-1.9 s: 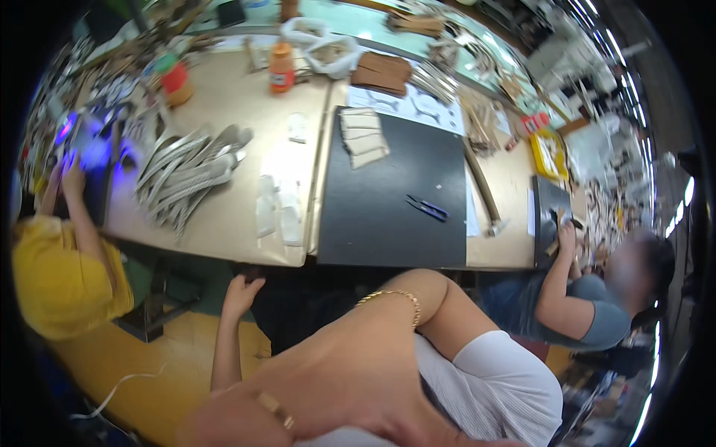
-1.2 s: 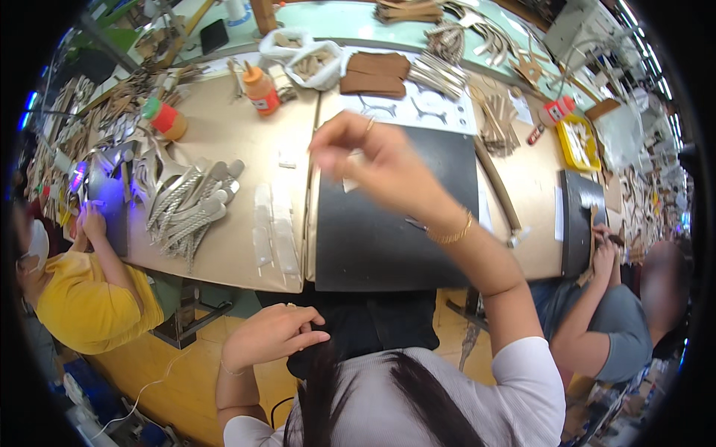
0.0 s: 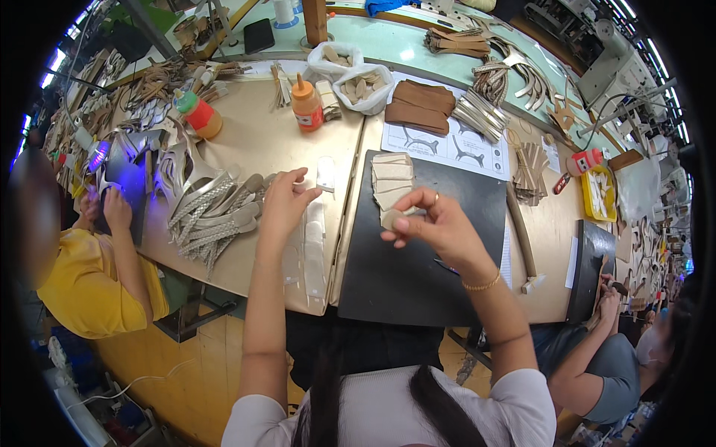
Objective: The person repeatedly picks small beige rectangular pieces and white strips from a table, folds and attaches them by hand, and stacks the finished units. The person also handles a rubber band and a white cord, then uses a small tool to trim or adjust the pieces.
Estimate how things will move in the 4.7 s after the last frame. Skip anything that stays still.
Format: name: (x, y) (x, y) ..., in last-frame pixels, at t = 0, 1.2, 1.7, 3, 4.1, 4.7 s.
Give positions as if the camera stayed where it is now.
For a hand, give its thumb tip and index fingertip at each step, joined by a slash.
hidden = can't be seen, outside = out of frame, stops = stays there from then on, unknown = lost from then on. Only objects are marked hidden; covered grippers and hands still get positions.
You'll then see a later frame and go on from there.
metallic leather strap tab: (326, 173) (373, 268) (376, 270) (387, 288) (394, 292) (397, 291)
small beige rounded pad: (393, 220) (394, 280) (385, 288) (382, 298) (381, 290) (384, 291)
left hand: (318, 190)/(306, 169) (370, 278)/(365, 245) (370, 285)/(365, 252) (380, 310)/(389, 279) (372, 286)/(384, 282) (377, 289)/(387, 283)
right hand: (396, 217)/(394, 209) (403, 282)/(407, 273) (397, 290)/(397, 285) (393, 297)/(400, 291) (388, 297)/(393, 286) (383, 296)/(390, 282)

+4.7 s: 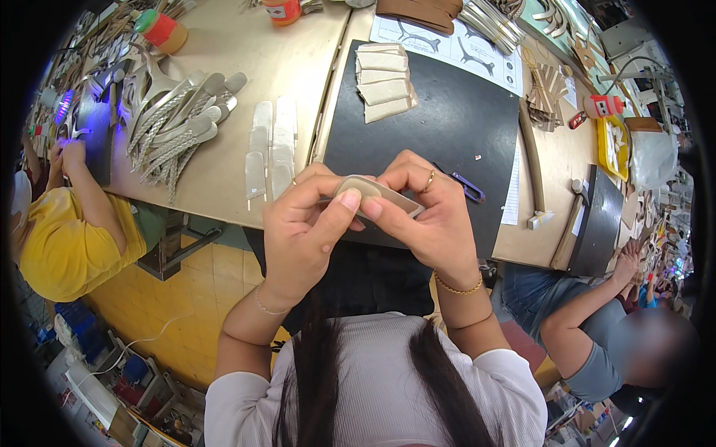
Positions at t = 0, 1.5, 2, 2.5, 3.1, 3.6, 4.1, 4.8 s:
metallic leather strap tab: (380, 198) (359, 180) (314, 67) (305, 61) stops
metallic leather strap tab: (255, 175) (255, 175) (255, 175) (255, 175) (251, 178) (348, 170) (358, 174) (359, 177)
small beige rounded pad: (359, 194) (353, 177) (299, 58) (295, 54) stops
small beige rounded pad: hidden (361, 179) (454, 154) (418, 153) (370, 179) (351, 183) (349, 176) (348, 177)
left hand: (352, 194)/(367, 187) (339, 178)/(358, 168) (294, 59)/(297, 57) (253, 185)/(236, 175) (257, 189)/(257, 178) (340, 193)/(339, 153) (354, 201)/(348, 157) (355, 204)/(348, 162)
right hand: (362, 205)/(373, 188) (383, 182)/(388, 164) (467, 151)/(459, 145) (425, 159)/(422, 147) (381, 180)/(373, 164) (372, 184)/(371, 184) (372, 174)/(370, 182) (367, 172)/(372, 185)

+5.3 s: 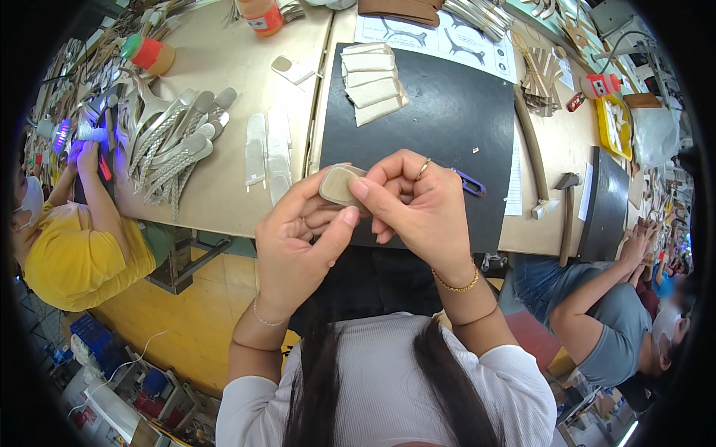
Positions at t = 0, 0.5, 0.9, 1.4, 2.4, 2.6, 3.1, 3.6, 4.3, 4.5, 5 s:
metallic leather strap tab: (350, 183) (349, 191) (356, 192) (355, 191) (290, 68) stops
metallic leather strap tab: (254, 163) (254, 163) (254, 163) (254, 163) (254, 163) (254, 163) (236, 167) (230, 159) (304, 169) (324, 183) (365, 207)
small beige rounded pad: (339, 186) (337, 193) (338, 188) (336, 184) (278, 62) stops
small beige rounded pad: hidden hidden hidden hidden hidden hidden hidden outside (415, 142) (428, 158) (378, 208)
left hand: (345, 209)/(339, 170) (332, 197)/(339, 172) (329, 189)/(337, 174) (321, 178)/(340, 171) (261, 165)/(238, 151) (266, 168)/(247, 164) (246, 163)/(240, 156) (236, 163)/(230, 151) (308, 177)/(291, 138) (325, 189)/(306, 144) (356, 216)/(350, 171)
right hand: (355, 181)/(365, 190) (353, 190)/(365, 198) (360, 189)/(383, 186) (349, 196)/(354, 183) (288, 65)/(299, 57) (295, 44)/(303, 31) outside outside (404, 145)/(406, 116) (412, 165)/(411, 145) (391, 207)/(394, 199)

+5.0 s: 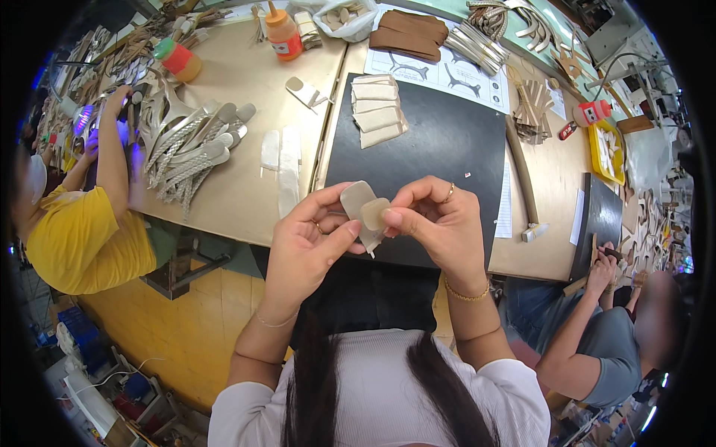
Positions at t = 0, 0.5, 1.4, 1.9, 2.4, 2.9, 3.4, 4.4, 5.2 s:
metallic leather strap tab: (364, 212) (371, 220) (371, 222) (364, 224) (364, 226) (360, 207) (348, 202) (355, 197) (300, 93)
small beige rounded pad: (375, 215) (364, 207) (363, 208) (357, 210) (356, 211) (356, 199) (347, 194) (341, 179) (292, 85)
small beige rounded pad: hidden hidden hidden hidden hidden (361, 199) (353, 195) (429, 176) (434, 172)
left hand: (355, 222)/(353, 184) (360, 230)/(358, 188) (361, 232)/(358, 191) (352, 223)/(351, 197) (355, 226)/(354, 200) (314, 201)/(352, 189) (338, 209)/(342, 187) (338, 182)/(340, 175) (289, 112)/(272, 105)
right hand: (386, 213)/(389, 208) (378, 203)/(383, 205) (376, 203)/(382, 205) (368, 212)/(380, 210) (367, 220)/(374, 208) (362, 216)/(372, 195) (363, 210)/(357, 199) (442, 178)/(439, 175) (443, 173)/(439, 170)

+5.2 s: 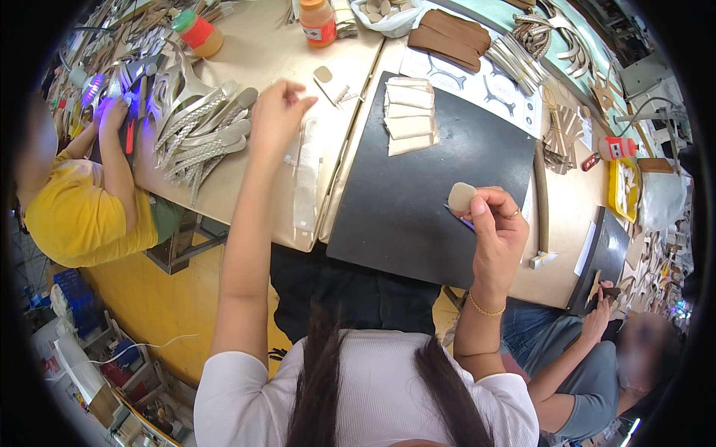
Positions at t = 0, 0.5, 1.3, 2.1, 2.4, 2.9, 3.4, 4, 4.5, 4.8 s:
metallic leather strap tab: (303, 209) (304, 209) (289, 225) (355, 238) (357, 236) (361, 235) (362, 236) (367, 233) (364, 229) (348, 146)
small beige rounded pad: (462, 197) (382, 198) (353, 215) (361, 220) (362, 218) (362, 217) (363, 217) (367, 216) (364, 211) (342, 131)
left hand: (314, 103)/(296, 92) (311, 220)/(292, 214) (295, 227)/(294, 214) (353, 249)/(350, 202) (354, 241)/(352, 202) (354, 236)/(353, 205) (354, 234)/(353, 206) (361, 231)/(359, 207) (359, 223)/(357, 203) (315, 199)/(300, 179)
right hand: (471, 199)/(468, 195) (397, 197)/(390, 195) (363, 220)/(364, 214) (376, 227)/(379, 222) (377, 225)/(380, 221) (375, 225)/(383, 222) (376, 226)/(381, 214) (374, 219)/(379, 215) (367, 214)/(372, 212) (348, 131)/(358, 135)

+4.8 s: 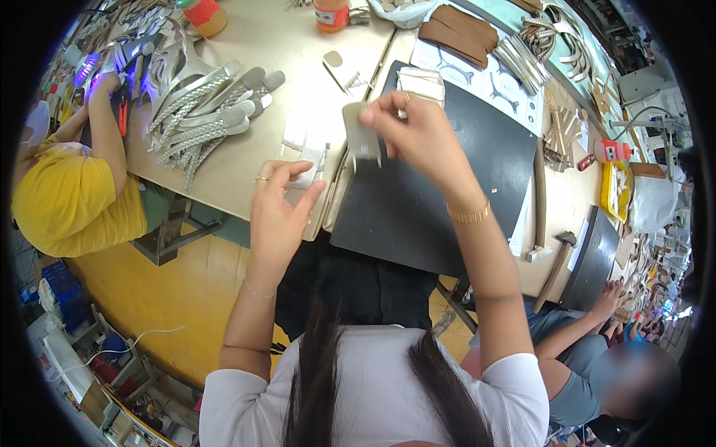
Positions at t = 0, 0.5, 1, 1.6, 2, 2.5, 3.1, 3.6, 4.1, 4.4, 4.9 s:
metallic leather strap tab: (361, 132) (345, 67) stops
metallic leather strap tab: (305, 170) (306, 165) (278, 168) (343, 159) (378, 199) (402, 222) (405, 225) (407, 229) stops
small beige rounded pad: (356, 116) (338, 56) stops
small beige rounded pad: hidden hidden hidden (401, 154) (388, 194) (389, 207) (390, 201) (388, 205) stops
left hand: (321, 186)/(305, 165) (312, 181)/(297, 175) (294, 176)/(289, 164) (345, 178)/(339, 146) (365, 209)/(362, 172) (381, 227)/(381, 186) (384, 220)/(381, 187) (382, 225)/(381, 191) (381, 231)/(381, 196) stops
right hand: (362, 116)/(369, 121) (366, 29)/(379, 29) outside (405, 153)/(397, 132) (400, 194)/(401, 180) (398, 213)/(411, 201) (399, 207)/(412, 200) (397, 210)/(411, 202) (395, 216)/(413, 208) (395, 216)/(417, 206) (395, 212)/(419, 196)

